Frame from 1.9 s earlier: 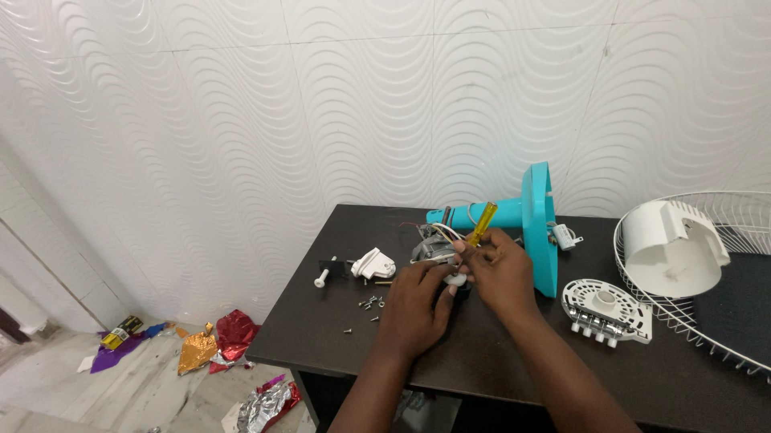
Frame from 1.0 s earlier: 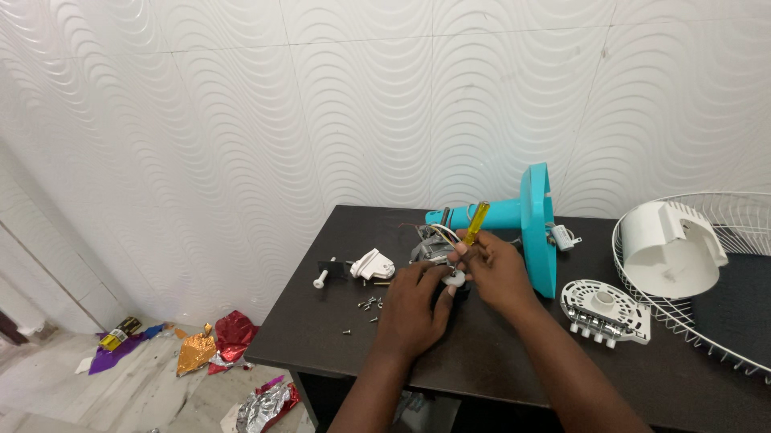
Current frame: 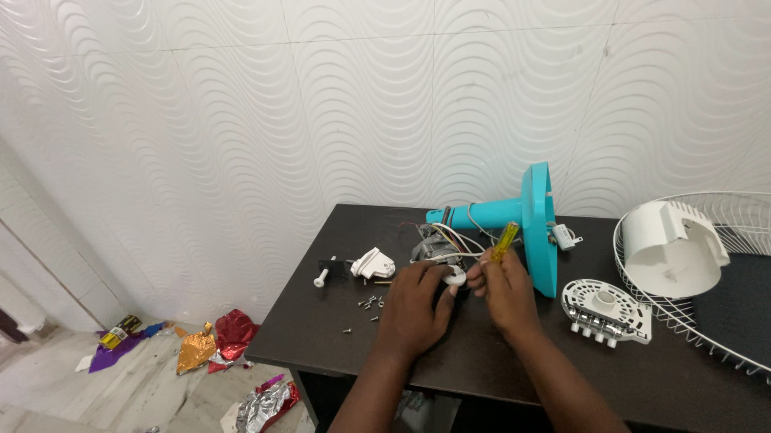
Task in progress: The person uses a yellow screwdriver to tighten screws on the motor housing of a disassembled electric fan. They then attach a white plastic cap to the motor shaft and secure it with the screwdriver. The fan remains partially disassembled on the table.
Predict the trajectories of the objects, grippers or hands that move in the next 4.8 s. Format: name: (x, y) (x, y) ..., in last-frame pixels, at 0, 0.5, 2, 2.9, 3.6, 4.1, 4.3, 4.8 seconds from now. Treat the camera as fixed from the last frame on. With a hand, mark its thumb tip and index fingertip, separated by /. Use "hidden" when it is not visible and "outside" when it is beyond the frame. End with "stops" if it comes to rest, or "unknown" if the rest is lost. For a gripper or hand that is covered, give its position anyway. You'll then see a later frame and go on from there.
yellow-handled screwdriver: (499, 250) (487, 273) (482, 299) stops
right hand: (489, 261)/(481, 262) (465, 277)/(465, 276) (460, 286)/(459, 266) (460, 289)/(459, 267) (458, 290)/(453, 267) (459, 288)/(460, 270) (459, 289)/(462, 270) (456, 293)/(458, 275)

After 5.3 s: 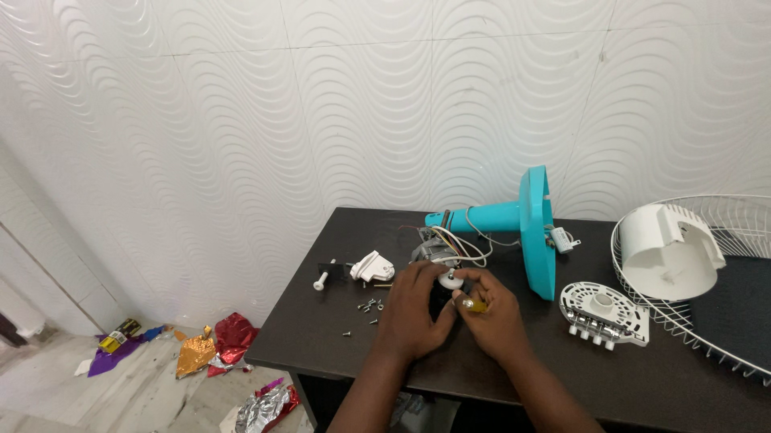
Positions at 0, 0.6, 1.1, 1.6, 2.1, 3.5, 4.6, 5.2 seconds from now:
yellow-handled screwdriver: (478, 307) (478, 307) (478, 306) (479, 306) (478, 306) (476, 308) (497, 271) (475, 243)
right hand: (454, 296)/(456, 277) (452, 294)/(455, 276) (453, 296)/(458, 276) (453, 294)/(458, 280) (453, 295)/(457, 277) (450, 297)/(455, 277) (493, 274)/(479, 274) (458, 251)/(466, 229)

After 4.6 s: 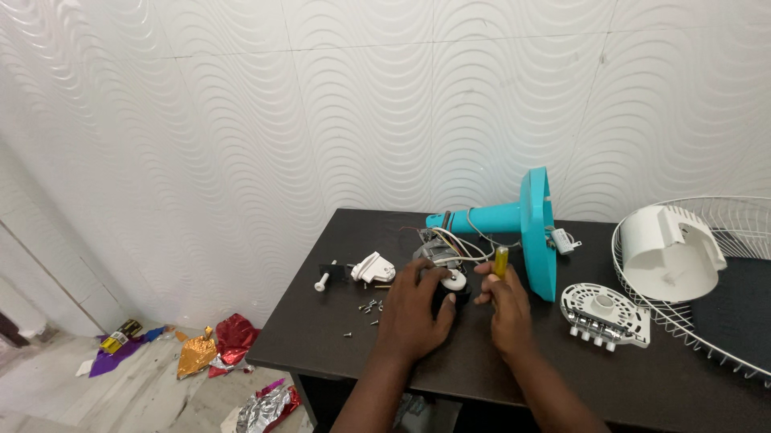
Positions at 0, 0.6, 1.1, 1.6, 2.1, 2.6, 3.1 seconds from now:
yellow-handled screwdriver: (499, 272) (476, 244) (470, 240) (461, 238) (454, 244) (475, 245) (472, 243)
right hand: (495, 275)/(480, 276) (459, 252)/(468, 231) (455, 251)/(463, 223) (450, 254)/(447, 243) (440, 259)/(453, 246) (460, 256)/(459, 243) (460, 253)/(456, 238)

